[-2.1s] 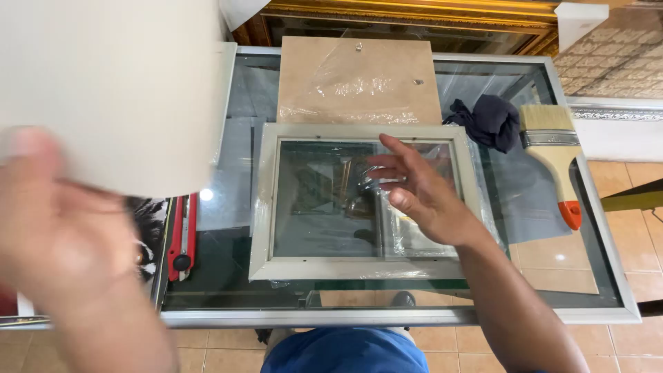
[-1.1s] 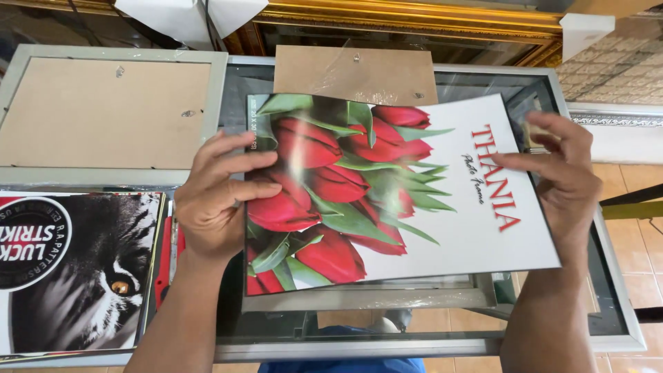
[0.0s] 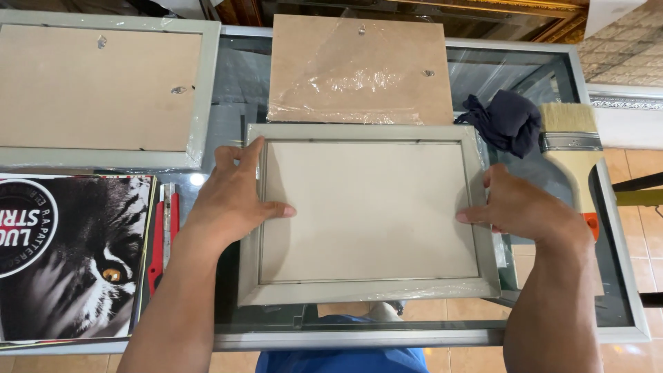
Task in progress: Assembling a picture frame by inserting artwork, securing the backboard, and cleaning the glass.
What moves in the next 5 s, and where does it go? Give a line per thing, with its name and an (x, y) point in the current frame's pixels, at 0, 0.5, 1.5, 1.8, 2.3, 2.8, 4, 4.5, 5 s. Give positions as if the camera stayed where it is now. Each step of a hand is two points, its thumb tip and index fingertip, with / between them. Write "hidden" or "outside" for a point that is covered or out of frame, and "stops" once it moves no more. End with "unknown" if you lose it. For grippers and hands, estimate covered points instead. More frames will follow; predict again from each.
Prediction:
brown backboard with hangers: (359, 70) (359, 70) (359, 70) (359, 70) (359, 70) (359, 70) (390, 29) (357, 217) (365, 212)
clear plastic film: (352, 83) (355, 83) (379, 197) (369, 209) (360, 210) (360, 216) (353, 212) hidden hidden
left hand: (288, 217)/(256, 141) (325, 110)/(314, 67) (340, 208)/(338, 179) (358, 270)/(360, 200) (344, 257)/(329, 184) (360, 301)/(361, 223) (352, 302)/(380, 262) (351, 305)/(368, 264) (353, 296)/(374, 260)
right hand: (463, 220)/(488, 190) (405, 190)/(405, 154) (472, 152)/(473, 117) (420, 248)/(409, 210) (398, 266)/(371, 217) (426, 207)/(421, 167) outside (361, 186)/(364, 150) (427, 276)/(367, 216)

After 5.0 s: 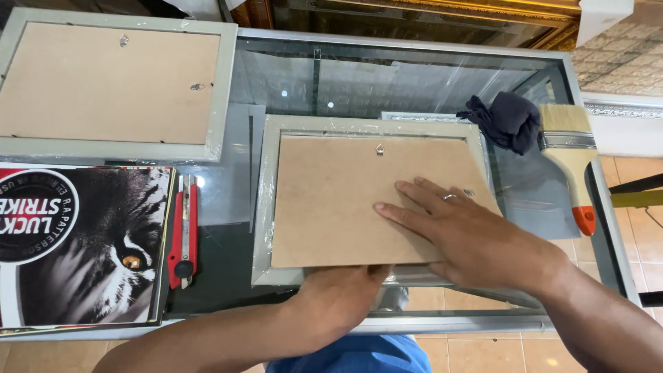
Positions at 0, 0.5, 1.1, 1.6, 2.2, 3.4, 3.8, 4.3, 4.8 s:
left hand: (368, 285)/(388, 251) (336, 240)/(349, 197) (284, 195)/(285, 175) (270, 192)/(284, 179) (270, 192)/(284, 179) (271, 192)/(285, 179) (270, 193)/(294, 189) (272, 195)/(294, 189) (306, 183)/(298, 157)
right hand: (440, 265)/(382, 207) (416, 276)/(403, 198) (419, 234)/(425, 171) (488, 219)/(484, 214) (487, 219)/(489, 214) (487, 206)/(484, 201) (488, 204)/(484, 192) (480, 215)/(479, 192) (444, 215)/(461, 181)

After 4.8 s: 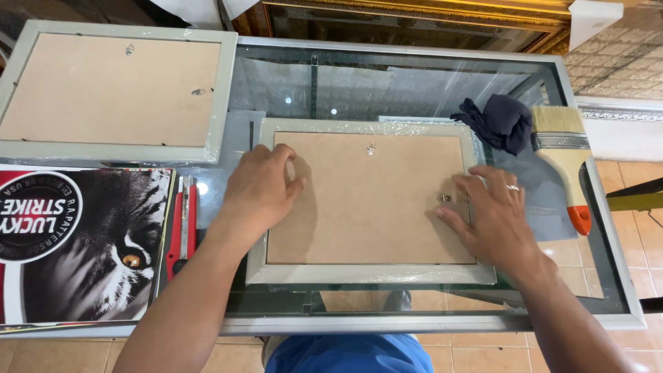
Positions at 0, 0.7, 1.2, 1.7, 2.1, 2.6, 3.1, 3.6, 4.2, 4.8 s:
left hand: (297, 182)/(290, 157) (330, 160)/(321, 128) (319, 142)/(318, 138) (321, 129)/(317, 125) (265, 185)/(257, 187) (271, 197)/(265, 199) (297, 266)/(300, 262) (296, 250)/(286, 255) (265, 172)/(261, 176) (266, 189)/(266, 196)
right hand: (434, 213)/(451, 179) (405, 159)/(413, 134) (420, 145)/(421, 135) (423, 132)/(425, 133) (463, 199)/(475, 202) (465, 200)/(476, 205) (444, 268)/(438, 256) (446, 248)/(451, 252) (461, 183)/(467, 184) (471, 199)/(474, 208)

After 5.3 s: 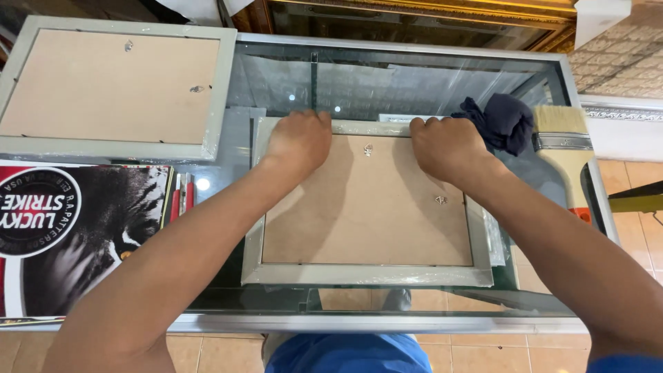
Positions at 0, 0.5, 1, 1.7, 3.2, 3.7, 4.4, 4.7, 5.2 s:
red tulip print sheet: hidden hidden hidden hidden (367, 153) (352, 120) (317, 81) (140, 30) (79, 73)
white ornate picture frame: (367, 199) (367, 199) (367, 199) (367, 199) (367, 154) (353, 120) (317, 80) (140, 33) (79, 76)
left hand: (313, 127)/(312, 125) (322, 128)/(319, 135) (311, 274)/(311, 264) (287, 259)/(286, 260) (203, 161)/(168, 169) (250, 139)/(229, 129) (279, 157)/(280, 135) (128, 107)/(100, 90) (45, 124)/(39, 113)
right hand: (434, 137)/(430, 137) (418, 139)/(416, 146) (428, 277)/(428, 263) (453, 260)/(452, 267) (573, 129)/(556, 100) (506, 144)/(484, 108) (506, 123)/(464, 102) (441, 134)/(428, 121) (439, 137)/(423, 127)

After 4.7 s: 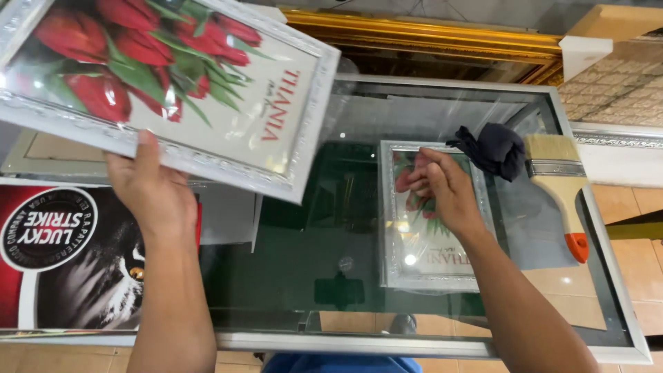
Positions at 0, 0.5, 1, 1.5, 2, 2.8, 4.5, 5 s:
red tulip print sheet: (161, 75) (104, 110) (126, 114) (138, 116) stops
white ornate picture frame: (161, 77) (104, 112) (126, 116) (138, 117) stops
left hand: (145, 140)/(122, 125) (70, 154)/(66, 144) (101, 156)/(97, 157) (134, 137)/(60, 133) (353, 173)/(328, 141) (345, 151)/(324, 125) stops
right hand: (432, 166)/(420, 153) (430, 168)/(416, 159) (428, 171)/(414, 161) (426, 172)/(415, 161) outside/(460, 369) (459, 288)/(449, 278) unknown

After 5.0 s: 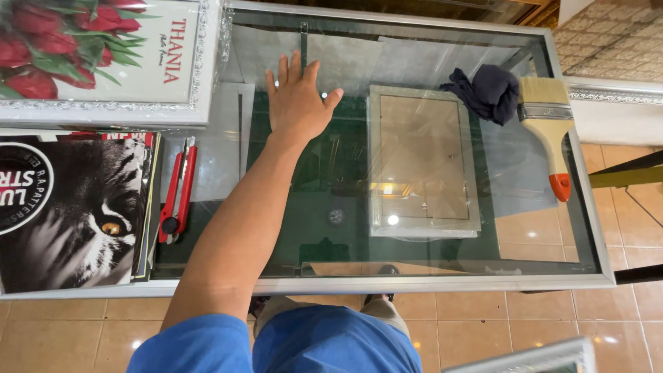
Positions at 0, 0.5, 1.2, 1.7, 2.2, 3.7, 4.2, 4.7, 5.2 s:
white framed tulip picture: hidden hidden (390, 125) (388, 133) (373, 145) (367, 166) (367, 166) (367, 166) (368, 160)
red utility knife: (178, 191) (178, 191) (178, 191) (178, 191) hidden (197, 188) (260, 109) (339, 110) (376, 62)
left hand: (334, 92)/(311, 64) (422, 121)/(420, 110) (276, 126)/(284, 111) (232, 141)/(255, 110) (253, 142)/(250, 123) (207, 179)/(194, 155) (238, 88)/(221, 69) (321, 89)/(306, 86) (278, 102)/(283, 78)

